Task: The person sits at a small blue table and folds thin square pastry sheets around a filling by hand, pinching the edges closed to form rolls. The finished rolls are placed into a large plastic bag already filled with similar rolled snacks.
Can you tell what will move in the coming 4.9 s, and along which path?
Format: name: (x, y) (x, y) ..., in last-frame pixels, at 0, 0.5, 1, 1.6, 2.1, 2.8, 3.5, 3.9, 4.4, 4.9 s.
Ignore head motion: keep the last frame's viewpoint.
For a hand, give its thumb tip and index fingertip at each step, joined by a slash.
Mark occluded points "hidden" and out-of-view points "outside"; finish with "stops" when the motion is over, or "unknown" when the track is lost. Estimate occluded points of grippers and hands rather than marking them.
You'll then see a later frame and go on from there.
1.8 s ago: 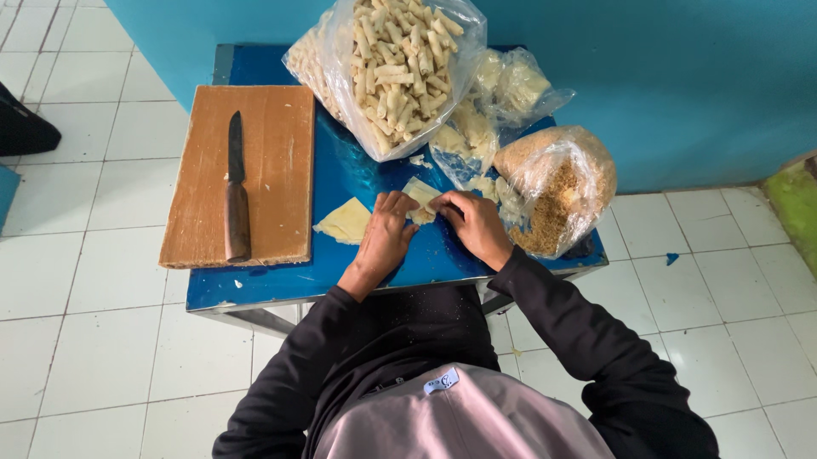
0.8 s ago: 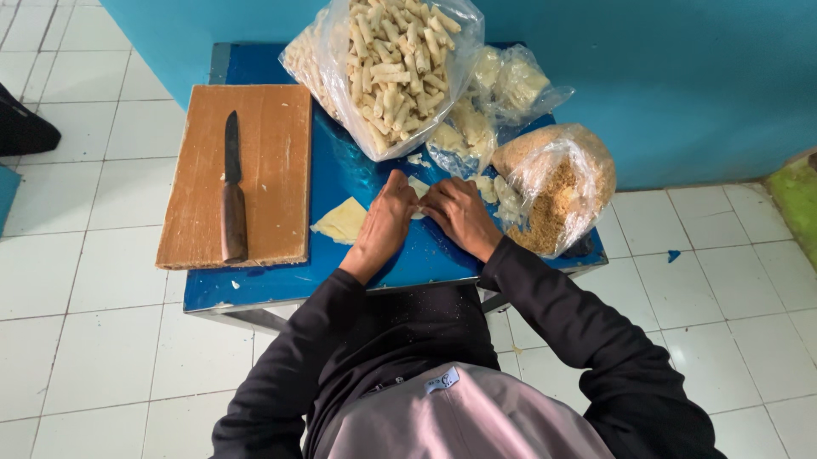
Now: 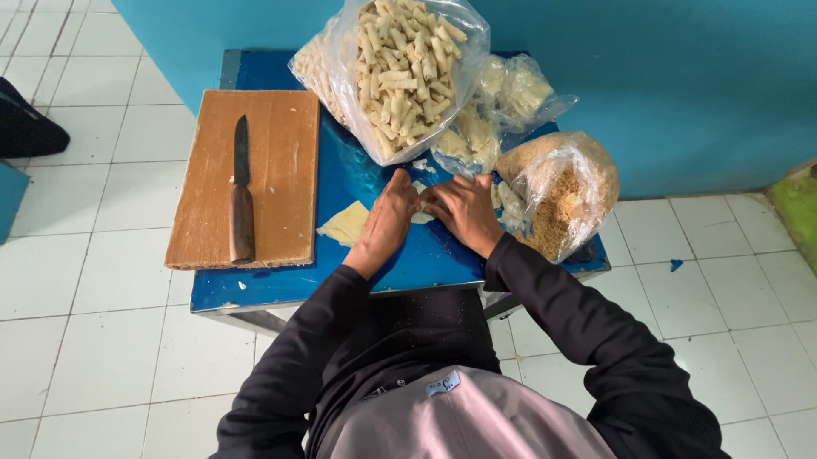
thin pastry sheet for a roll: (420, 191) (420, 190) (415, 189) (435, 132) hidden hidden hidden hidden hidden hidden
thin pastry sheet for a roll: (423, 215) (423, 215) (423, 215) (423, 215) (449, 208) (420, 246) stops
left hand: (414, 204)/(413, 204) (416, 202)/(415, 196) (408, 213)/(391, 199) (405, 194)/(401, 194) (443, 193)/(435, 185) (396, 250)/(387, 231) (415, 272)/(406, 241) (407, 257)/(406, 236) (412, 268)/(410, 248) (411, 244)/(411, 243)
right hand: (422, 207)/(429, 199) (431, 200)/(425, 192) (434, 187)/(414, 173) (439, 134)/(439, 125) (536, 234)/(525, 237) (508, 233)/(509, 231) (473, 260)/(428, 262) (461, 273)/(434, 265) (434, 266)/(429, 249) (427, 246)/(431, 243)

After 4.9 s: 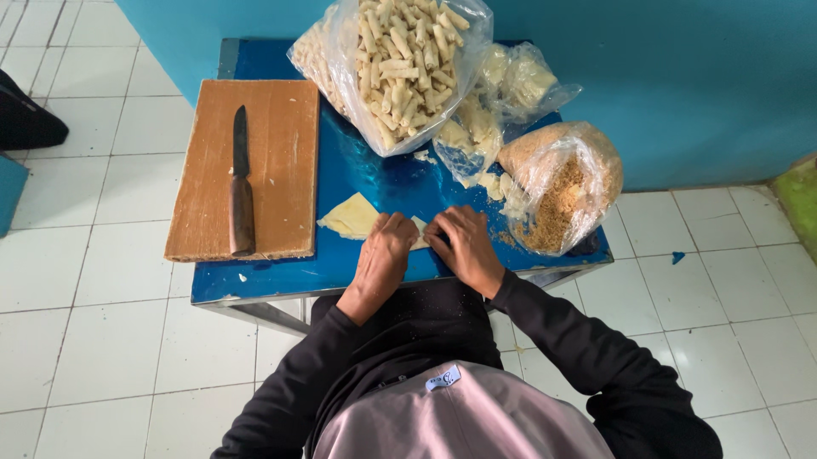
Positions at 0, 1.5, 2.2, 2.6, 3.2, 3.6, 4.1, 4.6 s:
thin pastry sheet for a roll: (419, 233) (418, 229) (410, 219) (410, 215) (398, 166) hidden hidden hidden
stack of yellowish pastry sheets: (350, 218) (350, 218) (350, 218) (350, 218) (350, 218) (350, 218) (350, 218) (367, 222)
translucent pastry sheet: hidden hidden hidden hidden hidden hidden (413, 172) (415, 209)
left hand: (412, 236)/(413, 235) (413, 240)/(413, 227) (396, 218)/(405, 207) (342, 217)/(338, 209) (347, 215)/(344, 202) (330, 216)/(334, 200) (347, 217)/(339, 206) (354, 209)/(350, 194)
right hand: (428, 238)/(432, 236) (426, 236)/(427, 226) (427, 226)/(419, 212) (422, 217)/(412, 206) (417, 167)/(414, 164) (351, 231)/(355, 218) (426, 178)/(428, 175) (435, 213)/(425, 209)

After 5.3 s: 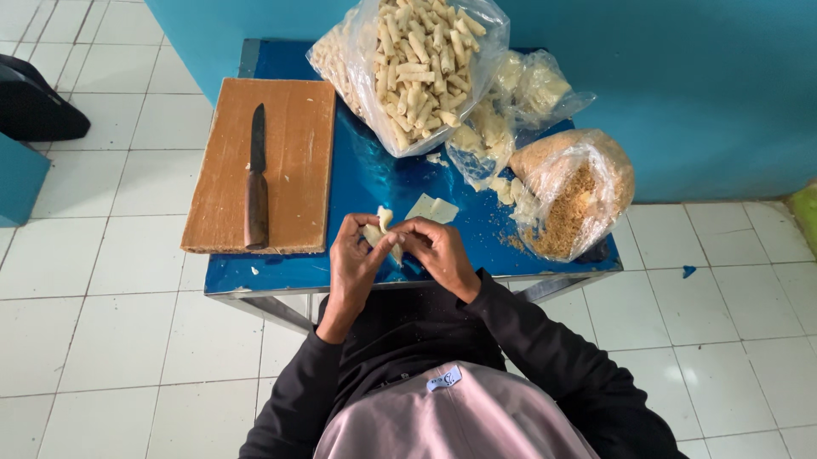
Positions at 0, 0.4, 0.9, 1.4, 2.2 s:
translucent pastry sheet: hidden hidden hidden (458, 180) (429, 232)
left hand: (393, 237)/(379, 225) (387, 237)/(381, 232) (402, 238)/(392, 231) (369, 230)/(366, 232) (373, 233)/(373, 236)
right hand: (396, 239)/(392, 235) (416, 233)/(410, 234) (413, 240)/(409, 240) (462, 193)/(462, 193) (424, 248)/(424, 229)

